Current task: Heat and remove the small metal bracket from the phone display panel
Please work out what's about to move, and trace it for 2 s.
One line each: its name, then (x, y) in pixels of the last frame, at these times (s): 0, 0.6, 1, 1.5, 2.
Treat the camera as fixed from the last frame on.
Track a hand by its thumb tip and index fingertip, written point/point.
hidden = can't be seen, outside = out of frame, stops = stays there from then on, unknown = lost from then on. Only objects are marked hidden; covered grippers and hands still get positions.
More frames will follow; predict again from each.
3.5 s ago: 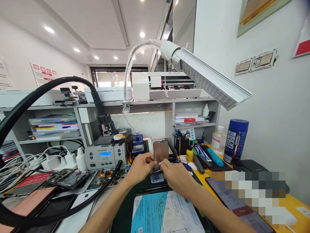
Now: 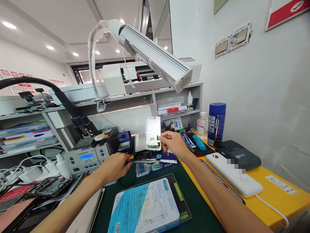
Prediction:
phone display panel: (154, 133) (148, 137) (147, 139) (146, 141) (139, 149)
thin black cable: hidden (118, 167) (118, 179) (127, 177) (123, 174)
left hand: (128, 162)/(126, 165) (112, 173)/(105, 179) (99, 196)/(100, 200) (101, 207)/(108, 207) (112, 162)/(118, 162)
right hand: (158, 137)/(158, 139) (154, 140)/(155, 143) (152, 141)/(153, 144) (151, 143)/(152, 145) (144, 152)/(147, 154)

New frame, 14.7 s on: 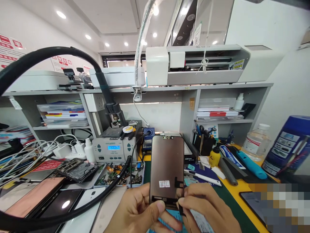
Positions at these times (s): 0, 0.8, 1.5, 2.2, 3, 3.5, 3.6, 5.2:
phone display panel: (167, 170) (167, 181) (166, 182) (167, 176) (167, 176) (169, 174) (169, 174) (161, 208)
left hand: (169, 200)/(174, 202) (165, 201)/(176, 208) (162, 205)/(177, 213) (163, 214)/(174, 220) (156, 200)/(175, 208) (170, 205)/(171, 210) (171, 205)/(172, 210) (155, 207)/(155, 180)
right hand: (191, 203)/(186, 206) (176, 195)/(183, 212) (174, 198)/(180, 214) (175, 207)/(183, 225) (176, 203)/(182, 220) (177, 201)/(184, 227) (178, 201)/(185, 229) unknown

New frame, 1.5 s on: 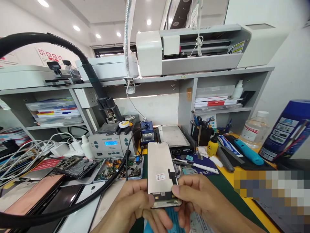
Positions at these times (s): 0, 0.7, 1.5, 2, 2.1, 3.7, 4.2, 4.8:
phone display panel: (162, 173) (163, 167) (164, 168) (165, 166) (165, 165) (157, 199) (156, 179) (155, 164)
left hand: (158, 196)/(174, 203) (159, 205)/(170, 209) (152, 191)/(171, 198) (166, 196)/(168, 200) (167, 195)/(169, 199) (150, 198)/(150, 173) unknown
right hand: (170, 189)/(176, 203) (170, 198)/(179, 213) (171, 193)/(178, 209) (173, 192)/(181, 215) (173, 191)/(181, 217) unknown

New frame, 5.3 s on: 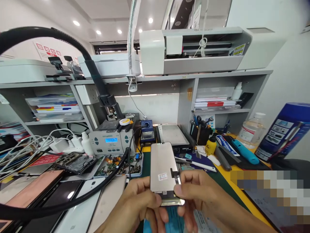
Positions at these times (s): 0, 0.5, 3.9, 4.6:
phone display panel: (164, 173) (166, 186) (162, 203) (165, 161)
left hand: (166, 197)/(172, 196) (155, 202)/(146, 230) (157, 198)/(161, 179) (161, 186)/(159, 202)
right hand: (172, 189)/(179, 195) (175, 194)/(180, 211) (183, 194)/(171, 190) (173, 188)/(176, 197)

